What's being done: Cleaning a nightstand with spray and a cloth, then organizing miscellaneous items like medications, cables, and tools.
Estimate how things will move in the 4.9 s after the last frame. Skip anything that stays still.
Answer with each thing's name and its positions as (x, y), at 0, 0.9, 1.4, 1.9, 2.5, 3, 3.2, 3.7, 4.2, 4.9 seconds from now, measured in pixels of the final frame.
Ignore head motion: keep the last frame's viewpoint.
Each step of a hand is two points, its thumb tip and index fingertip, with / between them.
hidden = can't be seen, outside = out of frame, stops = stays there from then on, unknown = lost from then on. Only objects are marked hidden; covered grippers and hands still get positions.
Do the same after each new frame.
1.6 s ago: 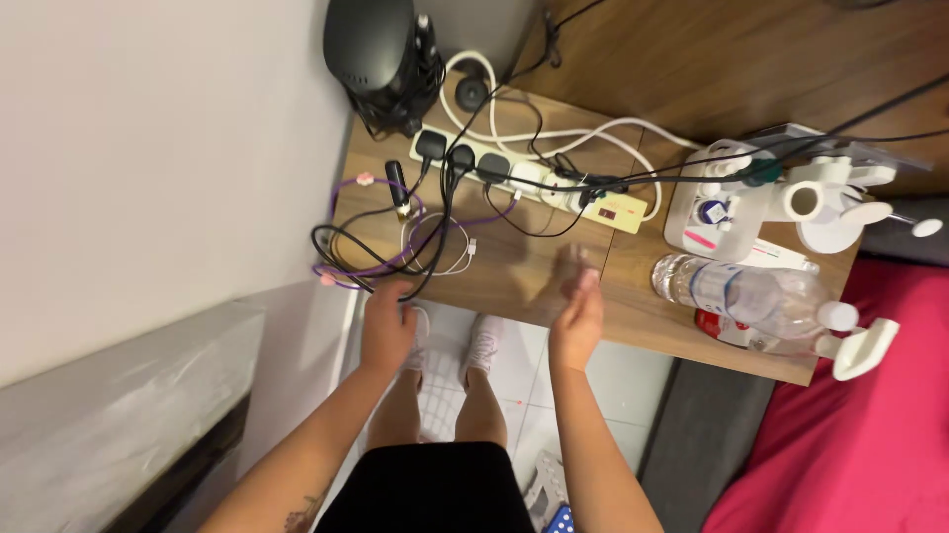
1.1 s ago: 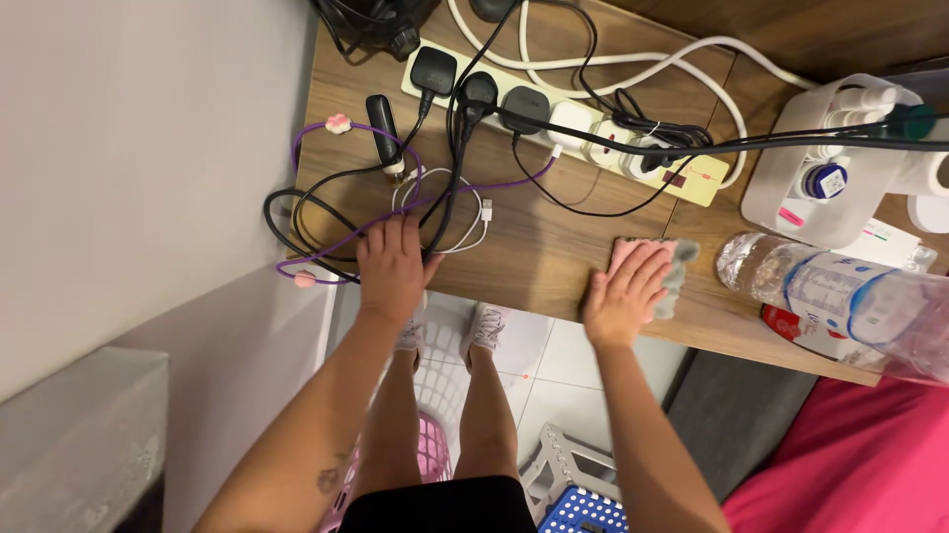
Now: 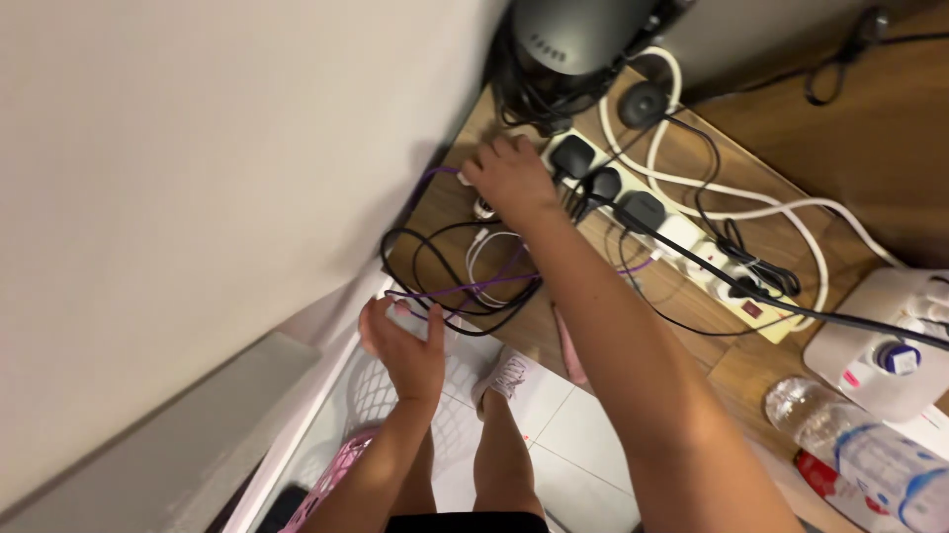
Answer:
purple cable with flower charms: (445, 290) (466, 307) (454, 255) (454, 255) (513, 329) (609, 292) (637, 315) (682, 342) (826, 424) outside
thick black power cord: (497, 318) (472, 347) (547, 300) (547, 300) (564, 285) (550, 318) (512, 349) outside stops
black hair dryer cord: (393, 244) (436, 244) (453, 273) (453, 273) (403, 292) (483, 245) (479, 245) (488, 177) stops
small black tube with gold tip: (483, 200) (605, 301) (675, 359) (697, 388) stops
left hand: (447, 313)/(411, 294) (451, 299)/(449, 274) (523, 327)/(524, 299) (482, 299)/(522, 266) (501, 280)/(521, 259) (508, 313)/(518, 277) (453, 310)/(480, 257) (639, 398)/(637, 340) outside (894, 387)/(929, 307)
right hand: (488, 182)/(477, 170) (546, 312)/(539, 282) (634, 360)/(672, 342) (535, 322)/(545, 301) (562, 342)/(577, 343) (776, 276)/(734, 311) (828, 332)/(779, 362) (863, 399)/(816, 406) outside/(790, 525) outside

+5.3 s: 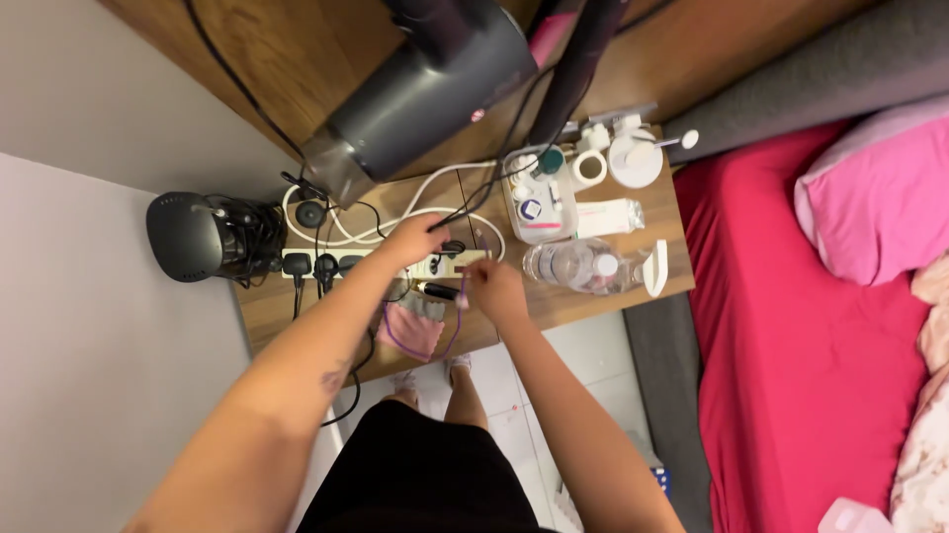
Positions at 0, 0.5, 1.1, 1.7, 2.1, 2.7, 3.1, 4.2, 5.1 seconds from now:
purple cable with flower charms: (452, 329) (414, 248) (348, 225) outside outside outside outside (299, 128) (299, 128)
thick black power cord: (353, 392) (353, 392) (353, 392) (353, 392) (353, 392) (353, 392) (353, 392) (331, 404) (297, 422)
left hand: (447, 239)/(445, 238) (392, 263)/(390, 258) (334, 234)/(340, 254) outside outside outside outside (337, 405)/(323, 401) (303, 454)/(328, 451)
right hand: (475, 273)/(470, 269) (434, 240)/(421, 233) (339, 276)/(334, 207) unknown

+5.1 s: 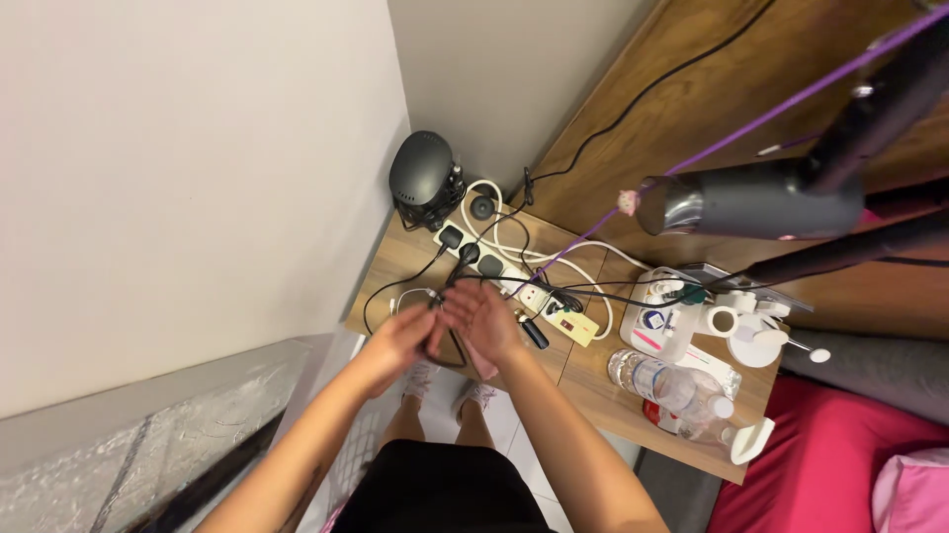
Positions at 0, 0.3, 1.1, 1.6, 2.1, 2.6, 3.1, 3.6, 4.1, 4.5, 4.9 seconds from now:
thick black power cord: (442, 303) (455, 300) (560, 301) outside outside outside stops
black hair dryer cord: (371, 301) (371, 301) (371, 301) (371, 301) (371, 301) (371, 301) (371, 301) (371, 301) (378, 269) (489, 251) (505, 198)
left hand: (440, 325)/(449, 338) (439, 309)/(457, 304) (463, 319)/(458, 288) (715, 308)/(685, 332) (927, 142)/(903, 154) (859, 178)/(823, 158) (431, 262)/(429, 264) (367, 373)/(369, 350) (392, 332)/(383, 310) (475, 279)/(464, 278) (443, 203)/(445, 206)
right hand: (489, 282)/(463, 283) (472, 330)/(464, 316) (550, 313)/(543, 310) outside outside outside (485, 297)/(488, 294) (408, 343)/(400, 330) (368, 309)/(362, 299) (527, 269)/(533, 251) (581, 246)/(594, 267)

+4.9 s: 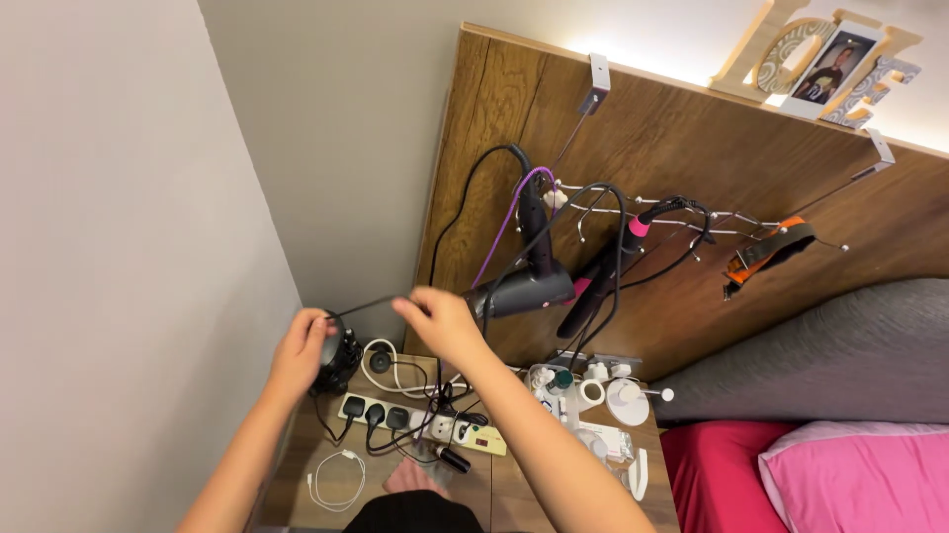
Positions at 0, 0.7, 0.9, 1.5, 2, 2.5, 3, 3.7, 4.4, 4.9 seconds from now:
black hair dryer cord: (363, 306) (476, 181) (524, 175) (508, 197) (326, 352) stops
coiled white charging cable: (337, 481) (337, 481) (337, 481) (337, 481) (337, 481) (362, 469) (382, 468) (596, 336) (661, 202) (661, 202)
spray bottle with white trigger: (626, 477) (626, 477) (626, 477) (626, 477) (626, 477) (626, 477) (626, 477) (626, 477) (626, 477) (608, 444)
left hand: (321, 320)/(324, 323) (423, 210)/(425, 221) (482, 222)/(482, 224) (485, 234)/(461, 212) (422, 391)/(417, 390) (370, 511)/(367, 495) (373, 498)/(369, 484) (582, 321)/(584, 309) (636, 295)/(648, 248) (575, 433)/(581, 410)
right hand: (397, 305)/(416, 317) (551, 188)/(544, 154) (596, 148)/(594, 137) (595, 186)/(601, 153) (448, 372)/(448, 365) (429, 509)/(429, 496) (401, 483)/(398, 470) (625, 343)/(628, 335) (656, 283)/(659, 276) (602, 449)/(625, 449)

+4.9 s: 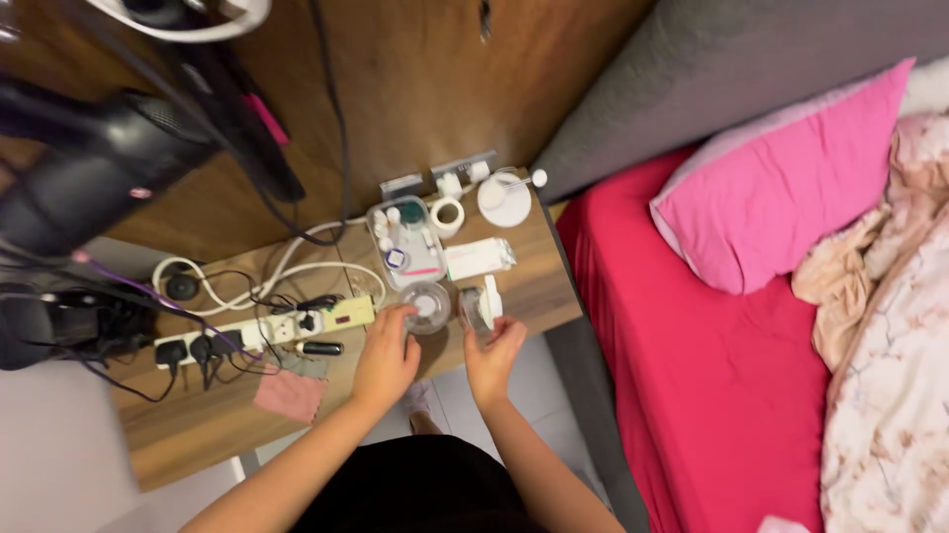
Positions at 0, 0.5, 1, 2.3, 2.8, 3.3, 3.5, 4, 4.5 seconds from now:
spray bottle with white trigger: (480, 311) (507, 302) (429, 434) (289, 433) (311, 424) (285, 453) (257, 489) (337, 464) (378, 396)
cream power strip with plugs: (264, 333) (264, 333) (264, 333) (277, 324) (243, 320) (232, 319) (248, 321) (276, 319) (286, 323)
left hand: (411, 340)/(411, 309) (401, 368)/(404, 355) (314, 460)/(317, 453) (247, 350)/(248, 320) (211, 352)/(211, 316) (200, 356)/(193, 320) (219, 357)/(213, 322) (251, 348)/(247, 318) (225, 374)/(223, 368)
right hand: (467, 328)/(493, 319) (494, 301)/(510, 293) (411, 426)/(418, 408) (273, 429)/(283, 415) (293, 404)/(308, 397) (270, 448)/(276, 435) (246, 492)/(248, 473) (320, 461)/(331, 446) (372, 385)/(381, 376)

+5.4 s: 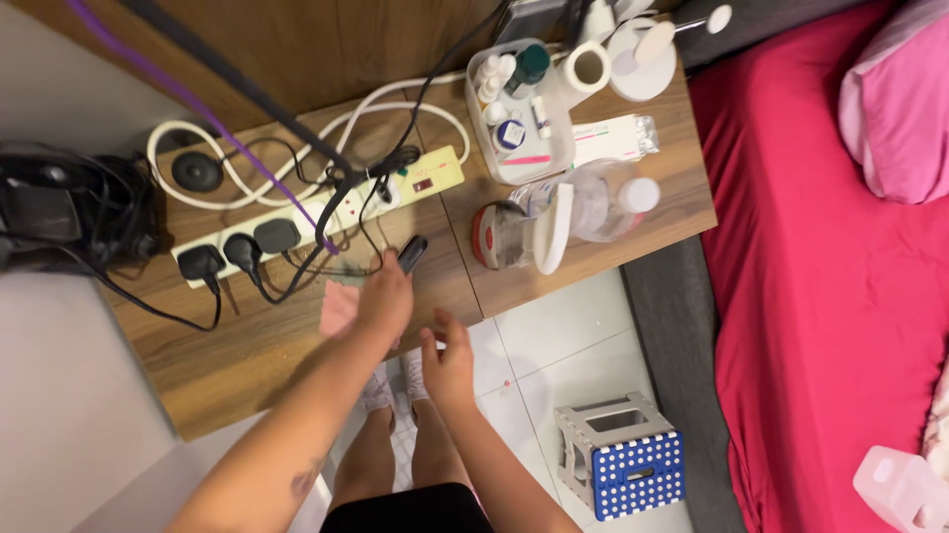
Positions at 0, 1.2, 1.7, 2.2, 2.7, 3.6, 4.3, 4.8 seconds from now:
pink and grey cloth: (342, 303) (342, 303) (342, 303) (342, 303) (402, 259) (388, 313) (237, 336) (408, 284)
small black tube with gold tip: (411, 255) (511, 124) (520, 119) (520, 119) hidden hidden hidden hidden
left hand: (406, 280)/(398, 261) (428, 267)/(431, 255) (446, 261)/(447, 255) (411, 297)/(415, 291) (347, 402)/(351, 400) (299, 403)/(302, 400) (242, 394)/(245, 389) (282, 253)/(259, 215)
right hand: (425, 332)/(437, 311) (519, 150)/(525, 144) (528, 140)/(534, 133) (448, 235)/(443, 239) (385, 300)/(385, 265) (363, 360)/(363, 318) (251, 383)/(222, 349) (383, 327)/(395, 285)

